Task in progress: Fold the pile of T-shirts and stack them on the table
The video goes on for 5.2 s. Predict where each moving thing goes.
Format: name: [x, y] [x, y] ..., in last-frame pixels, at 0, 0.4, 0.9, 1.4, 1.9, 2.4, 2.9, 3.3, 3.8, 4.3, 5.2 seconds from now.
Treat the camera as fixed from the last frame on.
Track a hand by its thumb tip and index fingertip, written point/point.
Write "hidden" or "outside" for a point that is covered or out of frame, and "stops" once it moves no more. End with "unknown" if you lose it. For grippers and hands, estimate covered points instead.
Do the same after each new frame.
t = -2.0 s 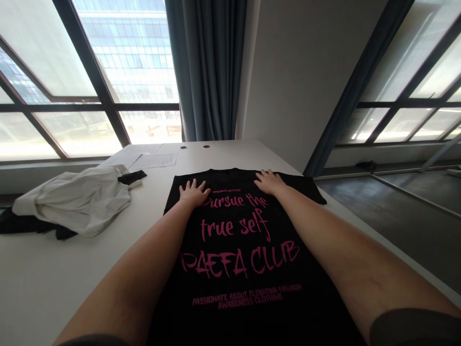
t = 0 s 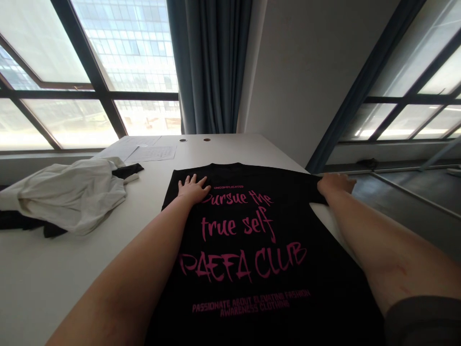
right hand: [323, 181]/[326, 181] [318, 186]/[321, 191] [293, 186]/[297, 183] [276, 177]/[277, 174] [280, 176]/[278, 172] [277, 173]/[276, 171] [283, 177]/[275, 173] [284, 179]/[282, 173] [293, 180]/[292, 174] [303, 185]/[304, 180] [320, 182]/[322, 176]

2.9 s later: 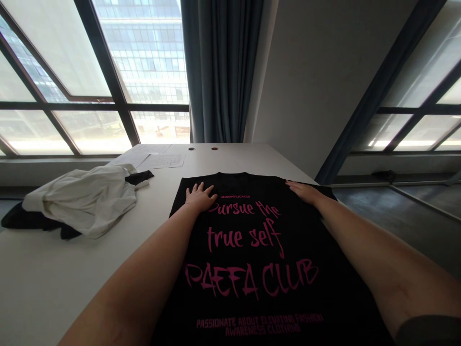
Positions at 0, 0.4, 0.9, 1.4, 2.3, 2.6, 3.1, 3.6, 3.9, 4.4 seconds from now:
right hand: [291, 188]/[283, 183] [292, 189]/[290, 184] [302, 191]/[301, 185] [312, 196]/[314, 191] [331, 194]/[333, 188] [326, 185]/[317, 179] [270, 205]/[262, 193] [264, 193]/[264, 186] [250, 188]/[250, 182] [250, 188]/[249, 181]

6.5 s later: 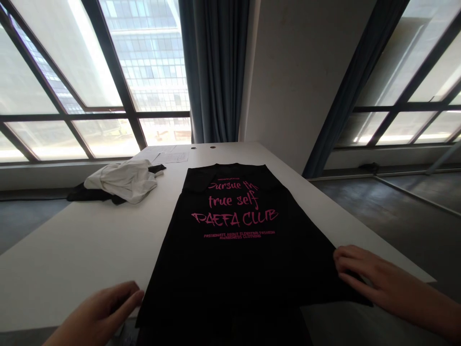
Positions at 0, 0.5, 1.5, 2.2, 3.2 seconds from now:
left hand: [147, 294]/[138, 312] [191, 280]/[200, 254] [167, 255]/[173, 239] [167, 266]/[172, 243] [168, 266]/[174, 242]

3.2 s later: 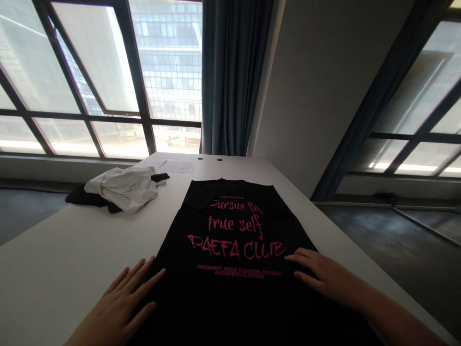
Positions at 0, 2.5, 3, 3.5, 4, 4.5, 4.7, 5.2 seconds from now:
black T-shirt with pink lettering: [238, 258] [241, 251] [251, 258] [258, 258] [255, 255] [253, 244] stops
right hand: [295, 275]/[284, 263] [186, 195]/[186, 194] [214, 183]/[212, 184] [233, 202]/[233, 197] [230, 202]/[230, 197] [219, 190]/[219, 184] [230, 186]/[232, 181] [213, 190]/[215, 185]

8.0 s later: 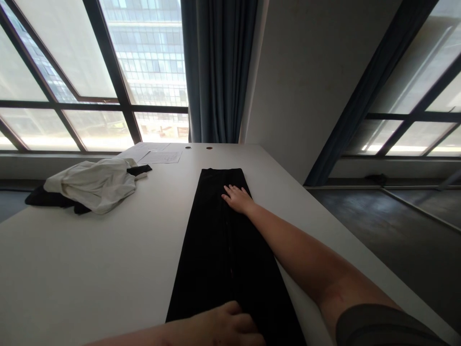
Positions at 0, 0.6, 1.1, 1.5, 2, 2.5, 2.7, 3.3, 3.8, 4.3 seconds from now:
left hand: outside outside [221, 267]/[223, 249] [202, 201]/[202, 194] [203, 192]/[203, 185] [205, 177]/[202, 172] [207, 173]/[207, 169] [218, 187]/[214, 180] [219, 246]/[225, 222] [212, 335]/[233, 278]
right hand: [221, 194]/[224, 186] [231, 210]/[225, 198] [246, 219]/[245, 207] [246, 200]/[244, 193] [244, 189]/[241, 183] [239, 179]/[238, 174] [234, 174]/[233, 169] [226, 188]/[228, 181] [231, 231]/[226, 213] [246, 320]/[225, 266]

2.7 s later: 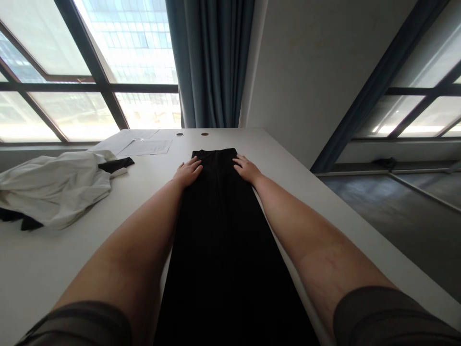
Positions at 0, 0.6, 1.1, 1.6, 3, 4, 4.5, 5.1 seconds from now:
black T-shirt with pink lettering: [223, 235] [223, 235] [223, 235] [223, 235] [224, 212] [221, 197] stops
left hand: [201, 167]/[201, 161] [214, 185]/[210, 175] [216, 274]/[223, 237] outside/[237, 345] [166, 279]/[174, 267] [177, 215]/[169, 217] [203, 271]/[210, 249] [167, 266]/[184, 263]
right hand: [234, 167]/[233, 161] [225, 186]/[226, 176] [231, 250]/[224, 222] outside/[224, 318] [288, 277]/[273, 269] [256, 212]/[250, 206] [244, 264]/[227, 236] [285, 260]/[253, 252]

